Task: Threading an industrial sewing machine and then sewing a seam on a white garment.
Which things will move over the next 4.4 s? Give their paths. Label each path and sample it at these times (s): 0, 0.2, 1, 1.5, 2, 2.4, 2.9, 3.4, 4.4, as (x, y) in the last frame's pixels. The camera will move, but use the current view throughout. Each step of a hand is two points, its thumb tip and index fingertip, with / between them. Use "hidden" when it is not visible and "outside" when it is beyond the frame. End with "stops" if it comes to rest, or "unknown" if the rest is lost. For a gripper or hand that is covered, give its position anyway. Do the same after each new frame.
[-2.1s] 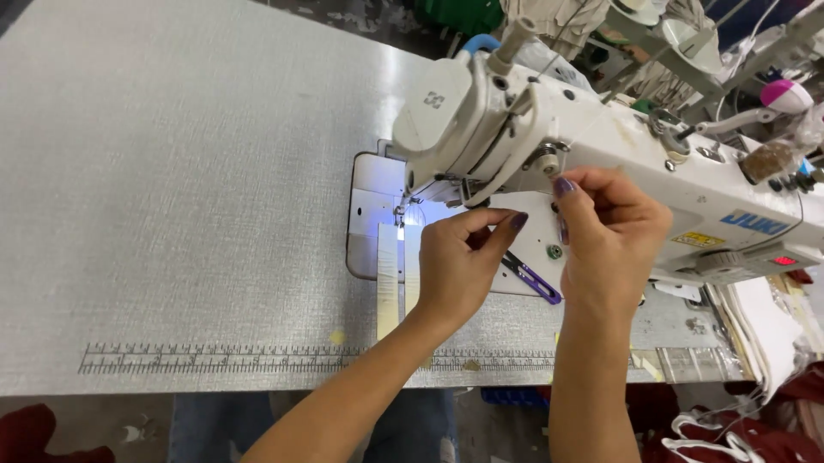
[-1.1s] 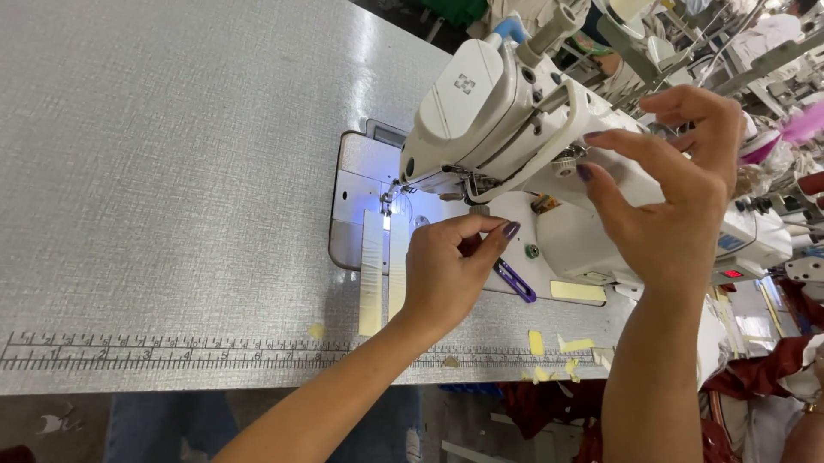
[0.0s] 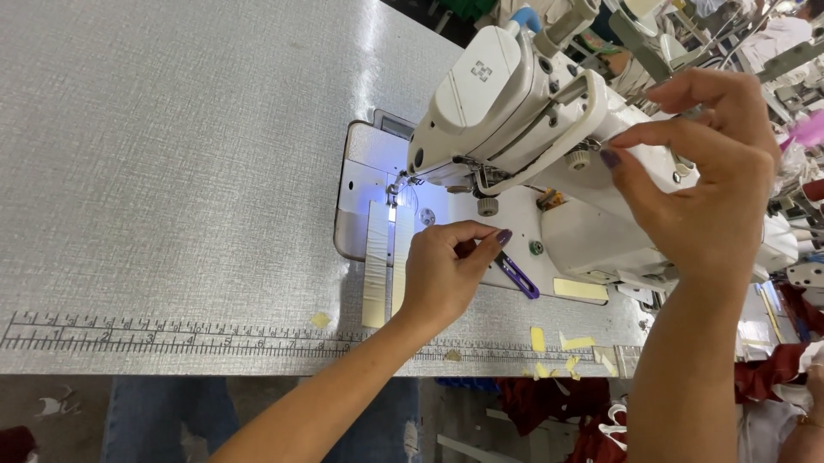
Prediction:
white sewing thread: (573, 174) (610, 164) (499, 254) (471, 242) (477, 210) (462, 212) (460, 213) (464, 210) (499, 186)
left hand: (504, 236)/(508, 240) (496, 244)/(499, 248) (473, 289)/(474, 292) (455, 290)/(456, 292) (436, 254)/(438, 241) (447, 241)/(449, 225) (467, 210)/(463, 201) (466, 176)/(463, 180) (481, 183)/(460, 204)
right hand: (620, 143)/(620, 129) (656, 145)/(661, 138) (514, 222)/(506, 223) (473, 210)/(481, 217) (479, 214)/(482, 216) (467, 211)/(470, 213) (440, 216)/(443, 223) (470, 225)/(466, 221) (544, 167)/(538, 198)

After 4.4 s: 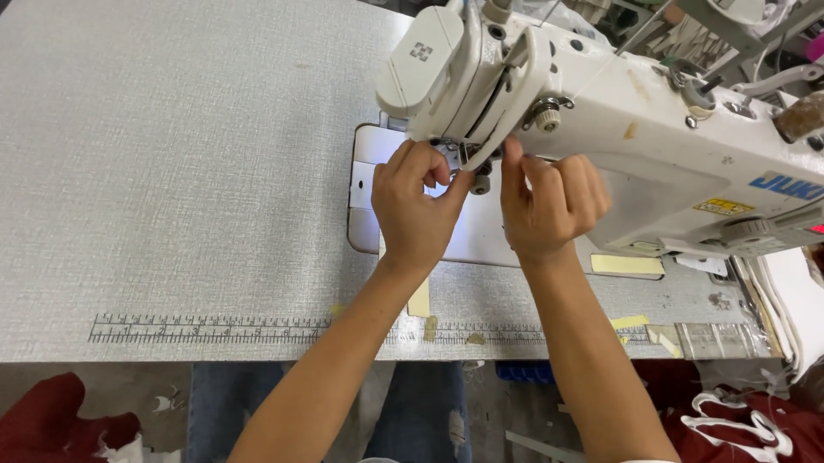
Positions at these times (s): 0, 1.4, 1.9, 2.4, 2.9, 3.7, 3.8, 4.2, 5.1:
white sewing thread: (482, 162) (496, 171) (506, 181) (516, 178) (530, 168) hidden hidden hidden hidden
left hand: (467, 163)/(444, 185) (472, 187)/(469, 188) (479, 174)/(472, 203) (467, 169)/(456, 211) (489, 165)/(464, 193) (471, 134)/(443, 187) (472, 135)/(447, 184) (457, 126)/(436, 188) (451, 201)/(437, 195)
right hand: (521, 135)/(523, 168) (501, 185)/(492, 156) (488, 204)/(476, 186) (513, 187)/(510, 157) (506, 196)/(486, 189) (506, 192)/(500, 152) (498, 192)/(493, 151) (490, 187)/(487, 160) (509, 194)/(508, 207)

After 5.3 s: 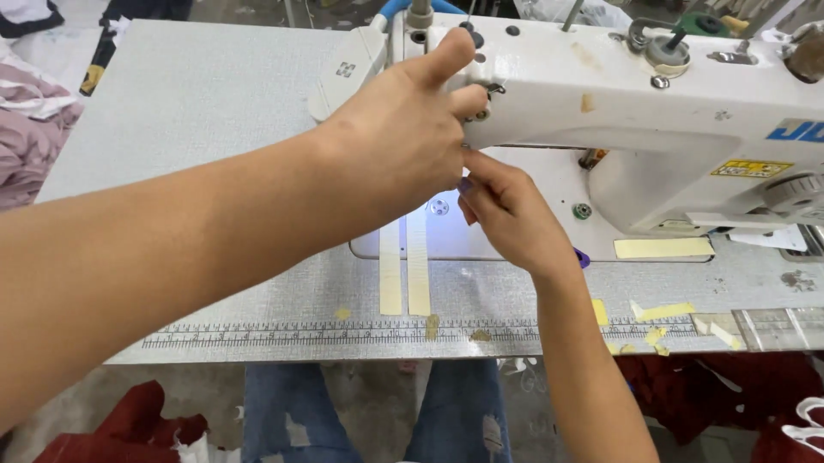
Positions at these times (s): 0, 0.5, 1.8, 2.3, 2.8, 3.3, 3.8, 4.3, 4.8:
white sewing thread: hidden hidden (415, 300) (383, 334) (524, 161) (599, 145) (677, 129) (501, 87) (517, 87)
left hand: (400, 187)/(393, 172) (388, 184)/(383, 181) (404, 309)/(395, 325) (369, 337)/(360, 355) (307, 220)/(293, 205) (387, 163)/(392, 149) (420, 126)/(411, 110) (433, 113)/(413, 91) (430, 111)/(417, 87)
right hand: (475, 186)/(451, 189) (479, 198)/(452, 161) (432, 295)/(431, 288) (399, 329)/(395, 327) (532, 136)/(554, 131) unknown

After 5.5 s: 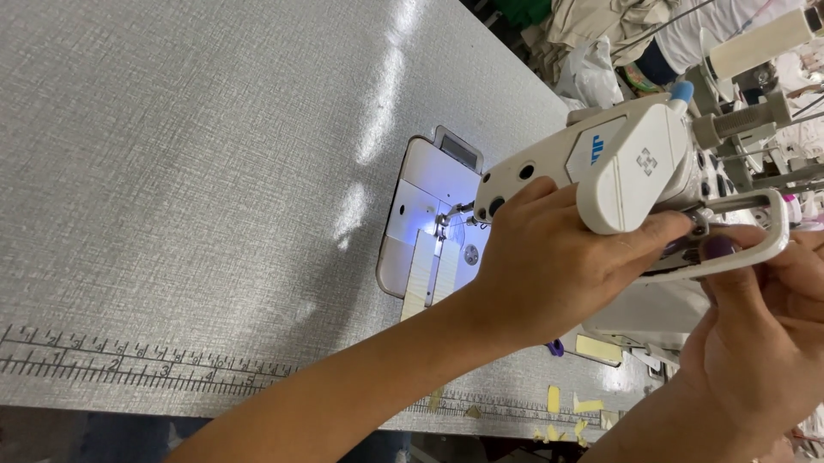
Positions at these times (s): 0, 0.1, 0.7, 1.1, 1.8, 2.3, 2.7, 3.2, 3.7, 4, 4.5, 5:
white sewing thread: hidden hidden hidden hidden hidden hidden hidden hidden hidden hidden (607, 345) (537, 331)
left hand: (661, 238)/(680, 216) (659, 239)/(681, 215) (662, 235)/(683, 212) (660, 233)/(679, 216) (659, 230)/(678, 216) (662, 235)/(681, 216) (662, 236)/(678, 216) (664, 238)/(681, 215) (679, 232)/(694, 208) (676, 237)/(682, 224) (358, 434)/(370, 425) (289, 432)/(298, 441)
right hand: (719, 240)/(742, 231) (719, 238)/(742, 230) (714, 229)/(729, 229) (719, 237)/(733, 234) (712, 237)/(733, 233) (717, 232)/(731, 232) (718, 236)/(729, 237) (719, 230)/(731, 229) (704, 228)/(727, 227) (686, 233)/(720, 219) (746, 322)/(772, 292) (558, 330)/(529, 332)

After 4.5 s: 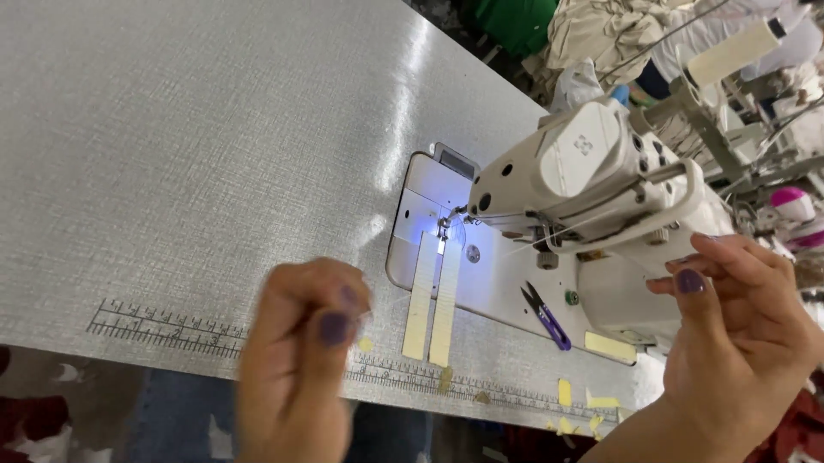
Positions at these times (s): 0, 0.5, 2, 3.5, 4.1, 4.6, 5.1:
purple thread snips: (547, 318) (547, 318) (547, 318) (459, 382) (502, 329) (534, 320) (534, 320)
white sewing thread: (528, 246) (514, 285) (441, 337) (450, 377) (448, 374) (448, 341) (472, 237)
left hand: (358, 316)/(367, 311) (313, 373)/(321, 387) (437, 327)/(446, 315) (448, 399)/(453, 352) (445, 401)/(451, 350) (433, 402)/(446, 351) outside/(396, 422)
right hand: (685, 263)/(703, 236) (527, 278)/(501, 279) (435, 340)/(445, 368) (442, 390)/(464, 361) (491, 335)/(509, 314) (460, 333)/(454, 328) (476, 244)/(474, 248)

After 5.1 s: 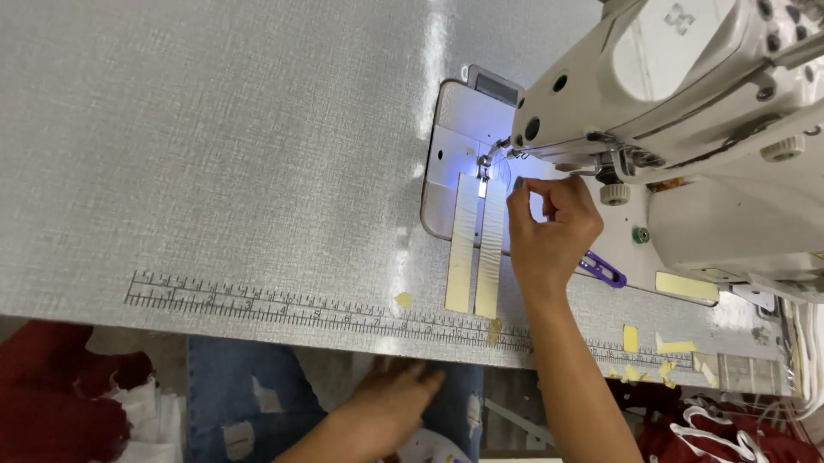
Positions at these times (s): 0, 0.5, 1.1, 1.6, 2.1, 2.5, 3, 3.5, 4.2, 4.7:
white sewing thread: (518, 176) (517, 174) (516, 174) (514, 169) (513, 166) (512, 166) (509, 160) (498, 170) (529, 280) (485, 176)
left hand: (399, 423)/(445, 373) (476, 194)/(481, 174) (501, 166)/(508, 144) (499, 165)/(507, 143) (497, 163)/(505, 146) (498, 164)/(506, 146) (496, 163)/(508, 143) (478, 200)/(474, 208) (519, 282)/(555, 270) (469, 181)/(471, 183)
right hand: (523, 184)/(521, 189) (521, 178)/(520, 179) (521, 180)/(519, 187) (519, 178)/(520, 172) (521, 171)/(518, 173) (521, 172)/(516, 175) (518, 168)/(512, 166) (516, 205)/(515, 194) (522, 291)/(527, 282) (570, 216)/(568, 200)

